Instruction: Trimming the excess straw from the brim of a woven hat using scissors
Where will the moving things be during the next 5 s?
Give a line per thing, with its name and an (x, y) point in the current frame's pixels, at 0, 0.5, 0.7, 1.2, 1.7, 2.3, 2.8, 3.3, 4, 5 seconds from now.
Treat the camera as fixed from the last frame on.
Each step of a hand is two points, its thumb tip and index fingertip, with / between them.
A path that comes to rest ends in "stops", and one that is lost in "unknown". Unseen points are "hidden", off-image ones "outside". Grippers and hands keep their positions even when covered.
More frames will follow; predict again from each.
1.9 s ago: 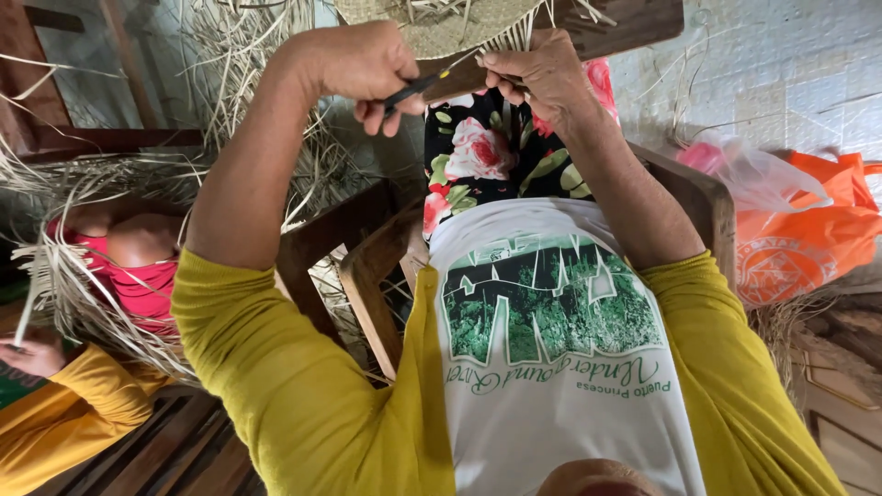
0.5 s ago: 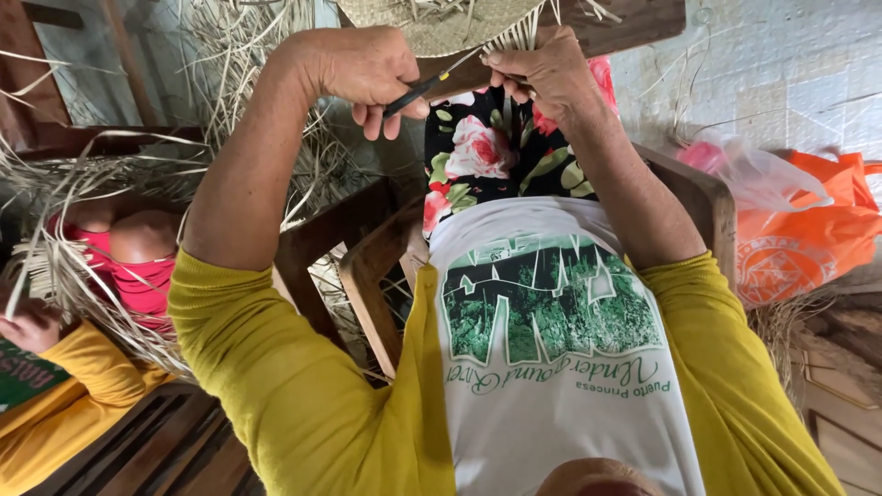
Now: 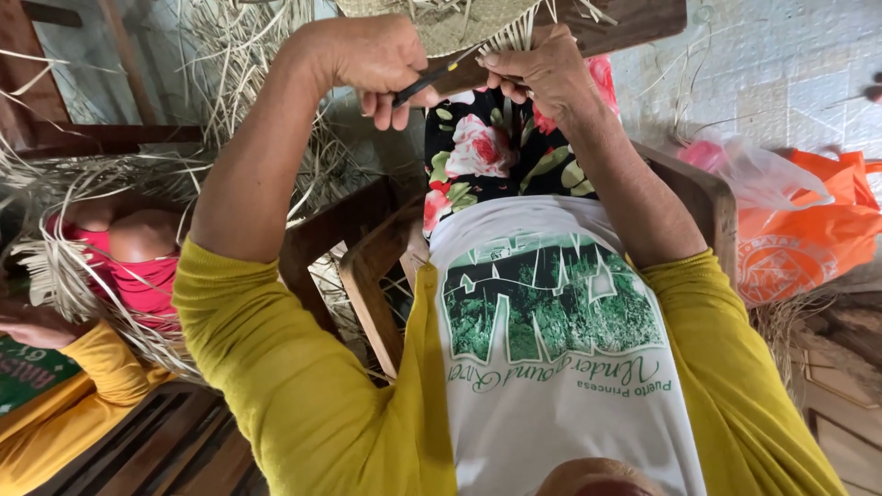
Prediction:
black-handled scissors: (438, 74) (430, 83) (426, 87) (430, 81) (437, 74) (429, 86) (443, 76) (426, 88) stops
left hand: (434, 104)/(419, 113) (420, 116)/(411, 121) (420, 118)/(405, 126) (425, 113)/(410, 119) (433, 103)/(415, 114) (418, 120)/(409, 126) (444, 102)/(423, 113) (417, 121)/(408, 126) (425, 114)/(413, 120) (426, 116)/(412, 125)
right hand: (480, 57)/(487, 70) (484, 62)/(491, 72) (484, 63)/(490, 72) (479, 64)/(485, 76) (482, 65)/(484, 75) (477, 73)/(485, 79) (477, 74)/(487, 82) (481, 76)/(486, 89) (485, 71)/(487, 85) (486, 63)/(518, 89)

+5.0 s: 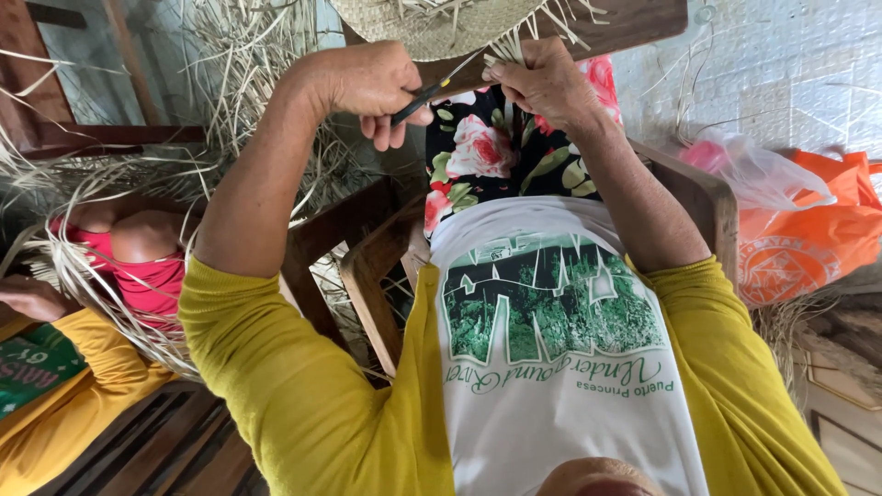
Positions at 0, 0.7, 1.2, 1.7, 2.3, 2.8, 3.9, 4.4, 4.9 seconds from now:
woven straw hat: (438, 17) (465, 19) (460, 22) (460, 14) (450, 2) outside outside outside (463, 5)
black-handled scissors: (434, 90) (441, 110) (459, 144) (435, 121) (456, 29) (422, 21) (387, 15) (429, 7) (458, 8)
left hand: (428, 120)/(413, 129) (439, 129)/(435, 133) (440, 160)/(434, 171) (439, 138)/(439, 120) (435, 66)/(428, 15) (431, 43)/(407, 14) (419, 43)/(379, 9) (455, 34)/outside (476, 36)/outside
right hand: (487, 66)/(519, 92) (504, 122)/(534, 140) (524, 84)/(519, 105) outside/(625, 35) outside/(555, 25) (493, 34)/(506, 13) outside/(514, 3) (524, 37)/(507, 23) (523, 23)/(527, 17)

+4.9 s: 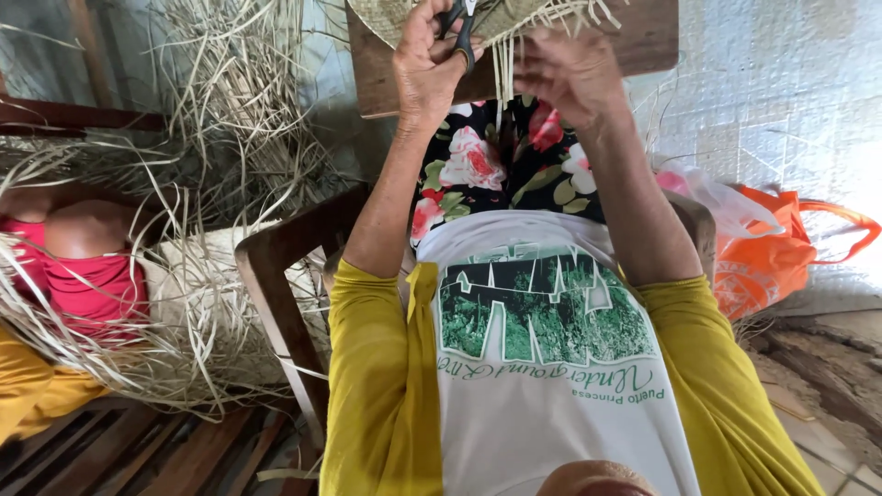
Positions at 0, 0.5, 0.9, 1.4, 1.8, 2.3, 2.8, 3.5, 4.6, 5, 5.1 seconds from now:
woven straw hat: (469, 14) (462, 13) (453, 20) (448, 14) (448, 14) (449, 12) (449, 14) (447, 15) (441, 25) stops
black-handled scissors: (463, 17) (480, 21) (458, 55) (447, 115) (449, 100) (461, 79) (442, 97) (455, 86) stops
left hand: (477, 46)/outside (488, 47)/(465, 7) (470, 88)/(463, 76) (443, 152)/(426, 160) (451, 131)/(423, 143) (464, 108)/(438, 118) (435, 131)/(421, 138) (455, 119)/(435, 128) (440, 130)/(421, 138) (446, 125)/(426, 133) (446, 121)/(429, 129)
right hand: (531, 36)/(531, 33) (509, 49)/(509, 57) (510, 49)/(508, 57) (505, 52)/(508, 49) (505, 52)/(508, 53) (502, 50)/(508, 66) (503, 52)/(512, 70) (499, 53)/(508, 67) (503, 60)/(512, 75) stops

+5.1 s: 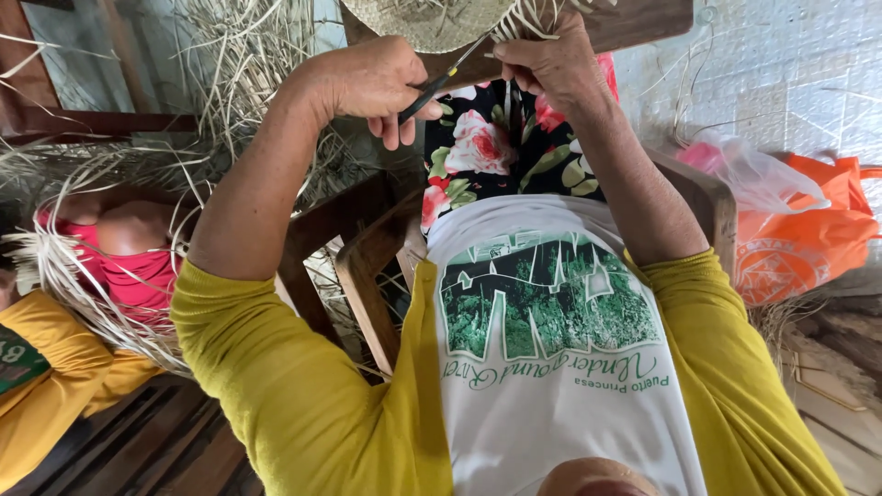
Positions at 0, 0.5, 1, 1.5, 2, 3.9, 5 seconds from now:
black-handled scissors: (442, 80) (446, 75) (432, 94) (432, 92) (446, 78) (432, 132) (450, 25)
left hand: (438, 115)/(424, 124) (444, 109)/(433, 118) (424, 131)/(412, 138) (426, 128)/(396, 136) (443, 112)/(426, 121) (419, 159)/(413, 166) (448, 52)/(433, 15)

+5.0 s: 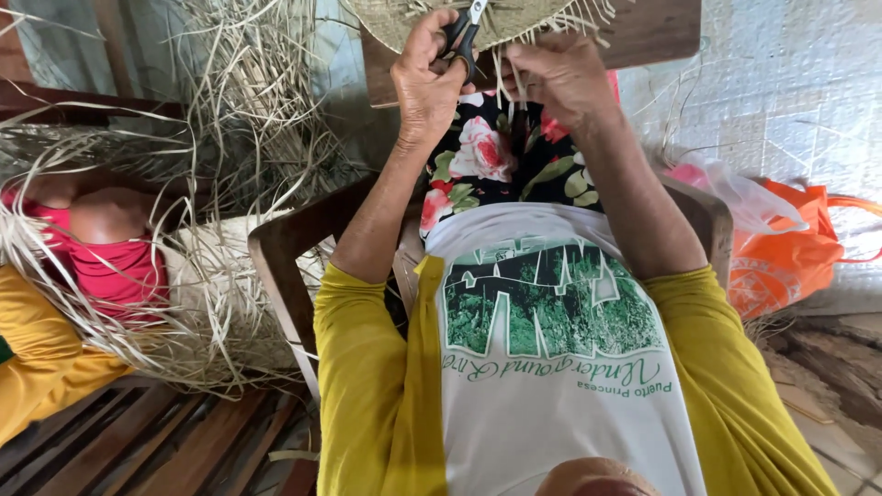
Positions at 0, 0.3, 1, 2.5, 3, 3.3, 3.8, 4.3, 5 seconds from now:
black-handled scissors: (470, 28) (473, 29) (482, 28) (448, 92) (454, 76) (456, 80) (443, 97) (451, 86) (443, 97)
left hand: (465, 54)/(454, 16) (467, 51)/(460, 17) (476, 48)/(472, 17) (442, 125)/(417, 133) (454, 104)/(433, 113) (451, 108)/(435, 119) (436, 129)/(425, 137) (447, 115)/(435, 126) (437, 130)/(425, 138)

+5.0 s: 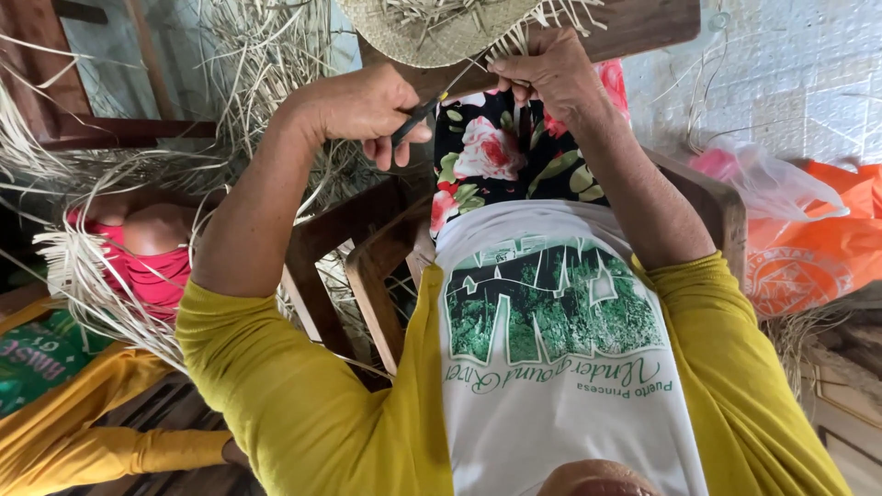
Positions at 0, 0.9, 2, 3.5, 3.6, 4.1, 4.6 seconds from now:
black-handled scissors: (431, 105) (445, 87) (439, 94) (442, 82) (436, 87) (436, 86) (440, 78)
left hand: (427, 137)/(417, 145) (442, 119)/(435, 126) (434, 128)/(420, 136) (435, 114)/(432, 123) (430, 124)/(426, 129) (432, 119)/(420, 129) (437, 111)/(426, 123)
right hand: (491, 63)/(498, 71) (485, 66)/(489, 72) (487, 66)/(504, 81) (497, 47)/(507, 75) (497, 47)/(507, 74) (494, 49)/(520, 77) (488, 53)/(521, 81)

